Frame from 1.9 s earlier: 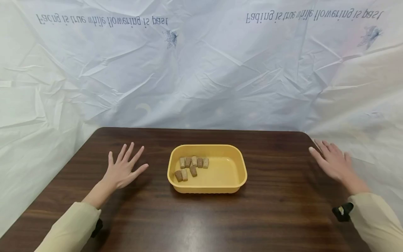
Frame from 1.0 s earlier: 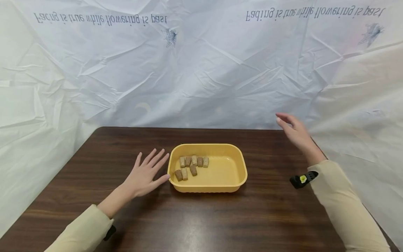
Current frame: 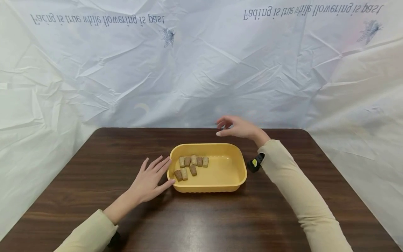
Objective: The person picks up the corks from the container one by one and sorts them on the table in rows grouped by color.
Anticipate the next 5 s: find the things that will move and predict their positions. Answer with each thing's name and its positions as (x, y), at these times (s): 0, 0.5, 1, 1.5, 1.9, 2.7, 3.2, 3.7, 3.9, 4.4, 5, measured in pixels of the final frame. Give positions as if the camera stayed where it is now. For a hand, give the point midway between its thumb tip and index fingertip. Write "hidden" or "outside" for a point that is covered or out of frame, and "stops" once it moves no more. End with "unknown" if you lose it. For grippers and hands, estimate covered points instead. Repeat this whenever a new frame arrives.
light tan cork: (205, 162) (205, 162) (205, 162) (205, 162) (206, 162) (205, 161) (206, 150) (216, 145) (221, 146) (236, 145) (249, 152)
right hand: (217, 129) (203, 143) (202, 153) (206, 161) (206, 161) (206, 161) (206, 151) (217, 147) (223, 147) (238, 147) (251, 153)

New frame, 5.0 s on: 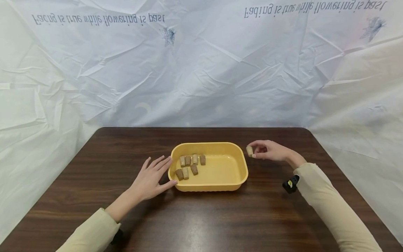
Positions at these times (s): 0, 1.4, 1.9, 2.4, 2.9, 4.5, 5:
right hand: (253, 153) (258, 153) (247, 136) (218, 130) (203, 140) (195, 160) (194, 160)

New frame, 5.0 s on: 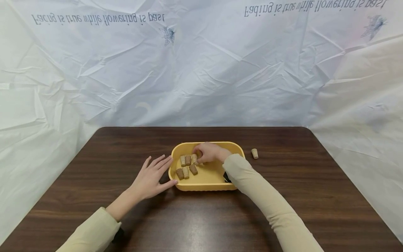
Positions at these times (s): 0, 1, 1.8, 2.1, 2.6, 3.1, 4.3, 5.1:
light tan cork: (195, 159) (203, 148) (219, 147) (229, 147) (246, 147) (260, 153) (266, 153) (265, 153)
right hand: (195, 159) (203, 147) (220, 148) (230, 147) (248, 148) (263, 152) (270, 153) (270, 152)

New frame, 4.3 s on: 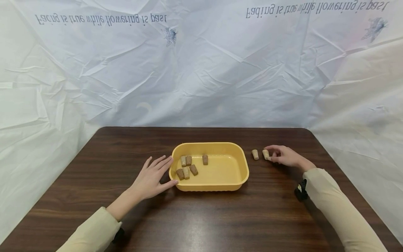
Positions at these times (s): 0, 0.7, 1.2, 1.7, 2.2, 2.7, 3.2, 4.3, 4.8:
right hand: (270, 154) (270, 153) (266, 145) (242, 137) (212, 138) (194, 150) (188, 166) (185, 174) (185, 173)

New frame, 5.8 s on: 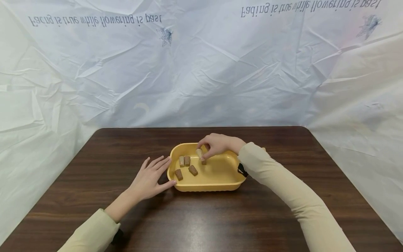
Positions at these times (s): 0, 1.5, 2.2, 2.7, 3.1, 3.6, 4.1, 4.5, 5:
light tan cork: (201, 154) (253, 145) (273, 152) stops
right hand: (200, 155) (255, 146) (276, 152) (278, 152) (277, 151) (277, 150) (277, 151) (274, 142) (247, 137)

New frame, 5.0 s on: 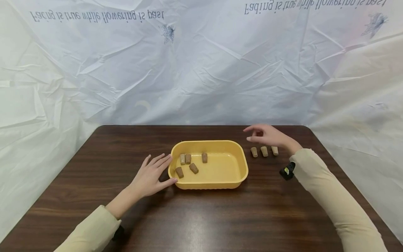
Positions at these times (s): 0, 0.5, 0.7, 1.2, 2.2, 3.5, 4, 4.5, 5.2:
light tan cork: (183, 159) (183, 159) (183, 159) (183, 159) (183, 159) (184, 157) (194, 150) (206, 144) (230, 141)
right hand: (248, 136) (221, 135) (212, 138) (197, 145) (185, 158) (184, 157) (194, 151) (206, 145) (231, 142)

